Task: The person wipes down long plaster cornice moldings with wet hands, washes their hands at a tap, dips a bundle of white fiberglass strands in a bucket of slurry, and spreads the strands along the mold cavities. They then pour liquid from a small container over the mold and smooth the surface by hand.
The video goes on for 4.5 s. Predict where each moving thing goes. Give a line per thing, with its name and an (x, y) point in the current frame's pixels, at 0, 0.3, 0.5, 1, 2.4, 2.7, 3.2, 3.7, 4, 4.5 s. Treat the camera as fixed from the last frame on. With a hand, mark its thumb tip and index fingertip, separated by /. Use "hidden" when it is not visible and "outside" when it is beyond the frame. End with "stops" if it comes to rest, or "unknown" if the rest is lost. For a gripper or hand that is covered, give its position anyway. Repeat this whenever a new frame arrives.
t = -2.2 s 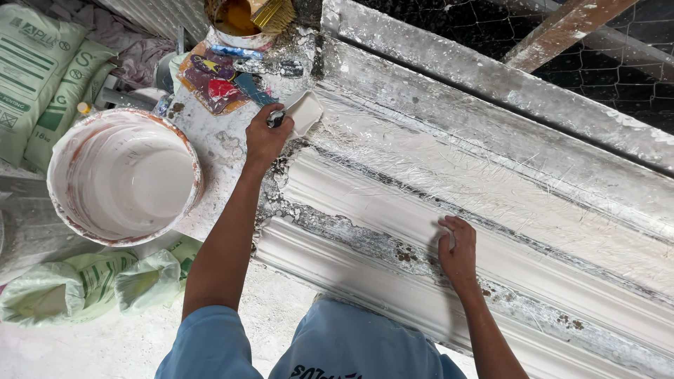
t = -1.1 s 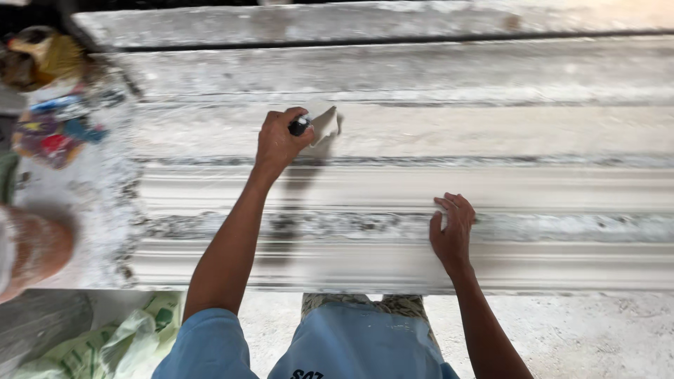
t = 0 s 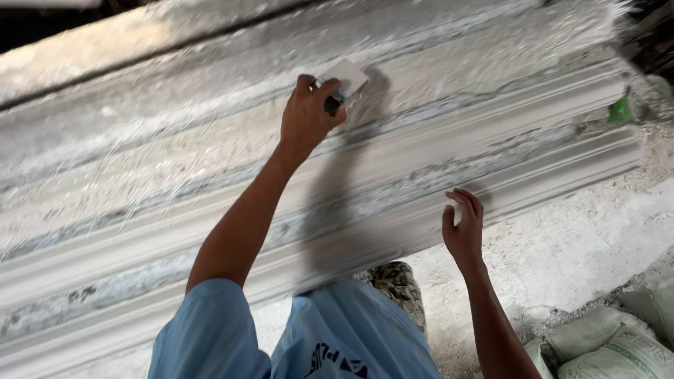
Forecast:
small plaster-coated scoop with a dark handle: (343, 83) (456, 44) (523, 17) outside (152, 244) (46, 296) outside outside outside outside
left hand: (341, 112)/(336, 85) (428, 79)/(432, 51) (482, 62)/(488, 32) (569, 30)/(574, 1) (163, 239)/(156, 229) (67, 287)/(78, 277) outside outside outside outside
right hand: (447, 207)/(445, 195) (516, 160)/(515, 148) (557, 134)/(560, 120) (557, 129)/(568, 105) (284, 203)/(271, 186) (212, 216)/(200, 203) (22, 259)/(5, 251) outside outside outside

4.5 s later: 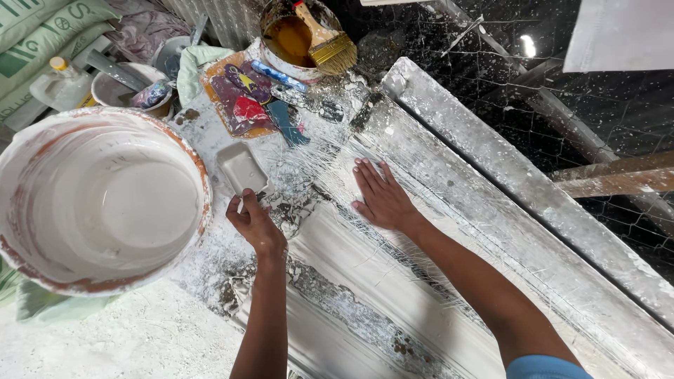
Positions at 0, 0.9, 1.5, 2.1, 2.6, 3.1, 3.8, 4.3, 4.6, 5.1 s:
small plaster-coated scoop with a dark handle: (242, 171) (226, 175) (226, 175) hidden hidden hidden hidden hidden hidden hidden
left hand: (247, 194)/(239, 199) (338, 221)/(319, 206) (394, 254)/(379, 234) outside outside outside outside outside outside outside
right hand: (353, 201)/(358, 167) (345, 183)/(343, 150) (414, 241)/(408, 207) (536, 340)/(522, 300) outside/(618, 376) outside outside outside outside outside

